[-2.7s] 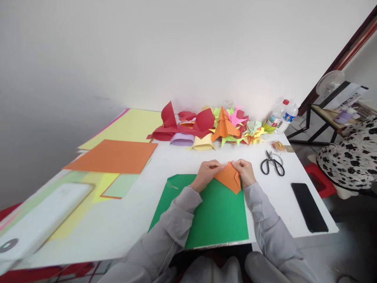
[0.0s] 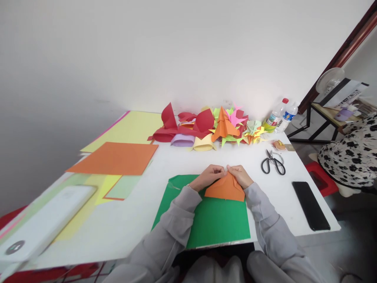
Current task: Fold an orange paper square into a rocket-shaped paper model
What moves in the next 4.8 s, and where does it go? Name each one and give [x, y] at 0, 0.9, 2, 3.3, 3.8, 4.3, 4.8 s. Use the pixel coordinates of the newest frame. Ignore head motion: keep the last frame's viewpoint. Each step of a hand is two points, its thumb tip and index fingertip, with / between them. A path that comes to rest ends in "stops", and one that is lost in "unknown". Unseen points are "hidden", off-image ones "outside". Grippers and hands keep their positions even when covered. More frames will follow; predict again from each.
folded orange paper: [226, 188] [226, 185] [227, 185] [224, 186] [223, 185] [221, 183] [220, 178]
left hand: [229, 174]/[220, 179] [228, 171]/[226, 173] [228, 171]/[221, 173] [227, 170]/[223, 173] [227, 170]/[221, 174] [228, 171]/[220, 176] [224, 166]/[217, 172]
right hand: [227, 167]/[232, 178] [226, 167]/[233, 176] [226, 168]/[229, 172] [226, 169]/[230, 175] [225, 169]/[231, 176] [223, 175]/[233, 177] [225, 170]/[229, 177]

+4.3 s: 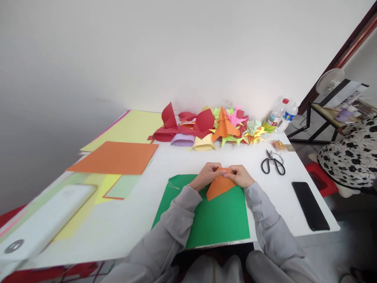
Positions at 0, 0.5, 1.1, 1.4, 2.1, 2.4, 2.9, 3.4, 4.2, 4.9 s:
folded orange paper: [221, 183] [220, 178] [225, 161] [228, 158] [229, 179] [230, 178] [235, 176] [234, 175] [230, 186] [230, 183]
left hand: [228, 171]/[219, 176] [223, 166]/[217, 171] [214, 156]/[216, 157] [220, 160]/[219, 158] [227, 171]/[216, 175] [227, 170]/[224, 173] [230, 167]/[230, 167] [230, 167]/[229, 167] [222, 190]/[223, 184] [227, 179]/[222, 185]
right hand: [223, 175]/[233, 177] [225, 170]/[229, 177] [238, 158]/[237, 167] [238, 158]/[232, 160] [228, 168]/[228, 165] [229, 166]/[229, 168] [234, 162]/[235, 164] [233, 165]/[234, 163] [225, 179]/[225, 177] [226, 178]/[227, 177]

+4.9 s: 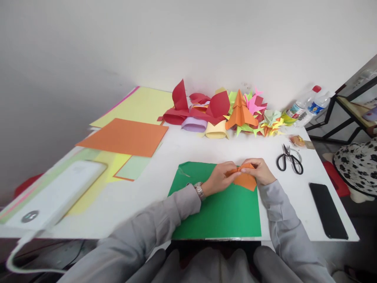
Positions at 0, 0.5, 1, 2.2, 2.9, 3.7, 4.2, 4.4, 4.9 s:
folded orange paper: [244, 178] [239, 183] [233, 187] [235, 177] [225, 176] [226, 178] [224, 176] [224, 176] [222, 173]
left hand: [240, 173]/[235, 178] [238, 174]/[228, 178] [234, 177]/[223, 179] [228, 163]/[226, 168] [228, 168]/[225, 165] [231, 172]/[224, 168] [229, 169]/[224, 165] [229, 168]/[224, 164] [227, 165]/[223, 161]
right hand: [240, 172]/[241, 170] [237, 170]/[239, 171] [232, 172]/[236, 175] [241, 163]/[244, 165] [231, 166]/[231, 168] [235, 162]/[236, 172] [233, 162]/[241, 174] [234, 162]/[241, 174] [237, 160]/[240, 176]

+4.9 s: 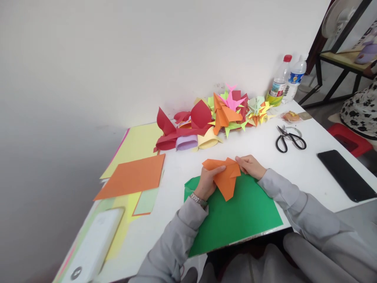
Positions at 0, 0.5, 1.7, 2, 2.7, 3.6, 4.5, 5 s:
folded orange paper: [225, 175] [224, 170] [223, 169] [223, 168] [223, 166] [220, 166] stops
right hand: [233, 159]/[243, 171] [232, 161]/[242, 171] [228, 170]/[233, 172] [229, 167]/[237, 170] [229, 166]/[237, 169] [231, 160]/[241, 170] [230, 163]/[238, 173] [232, 160]/[241, 173]

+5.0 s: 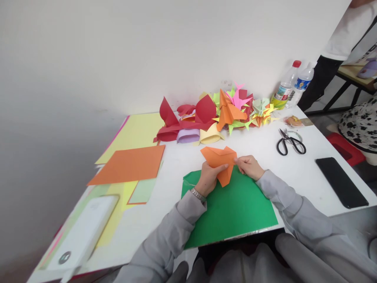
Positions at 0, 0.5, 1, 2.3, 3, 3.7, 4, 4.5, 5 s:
folded orange paper: [221, 162] [224, 164] [225, 164] [223, 162] [222, 161] [219, 159] [216, 156] [219, 158] [223, 162]
left hand: [229, 165]/[225, 157] [231, 168]/[229, 159] [232, 169]/[229, 159] [230, 165]/[227, 159] [228, 164]/[225, 158] [226, 161]/[221, 154] [224, 159]/[218, 152] [226, 161]/[222, 154] [231, 165]/[228, 159]
right hand: [234, 158]/[241, 171] [234, 158]/[243, 171] [237, 154]/[243, 170] [229, 169]/[233, 170] [227, 171]/[235, 176] [225, 171]/[235, 176] [227, 171]/[233, 176] [230, 162]/[234, 170] [230, 163]/[233, 167]

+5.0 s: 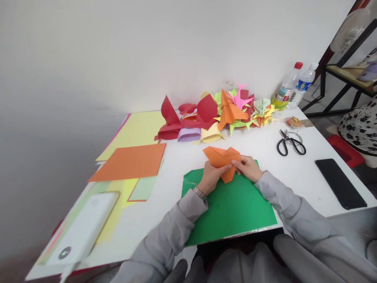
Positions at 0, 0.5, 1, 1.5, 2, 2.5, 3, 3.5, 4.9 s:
folded orange paper: [224, 161] [227, 156] [229, 154] [238, 147] [225, 155] [227, 153] [231, 150] [235, 155] [232, 176]
left hand: [231, 165]/[229, 159] [229, 161]/[228, 157] [225, 158]/[226, 160] [224, 157]/[224, 160] [230, 164]/[230, 159] [231, 164]/[232, 160] [231, 163]/[227, 166] [225, 159]/[223, 154] [231, 166]/[228, 164]
right hand: [230, 162]/[234, 166] [235, 156]/[237, 163] [237, 154]/[238, 160] [245, 151]/[243, 153] [242, 161]/[231, 155] [234, 159]/[237, 159] [236, 156]/[241, 162] [229, 169]/[229, 165] [234, 163]/[230, 159]

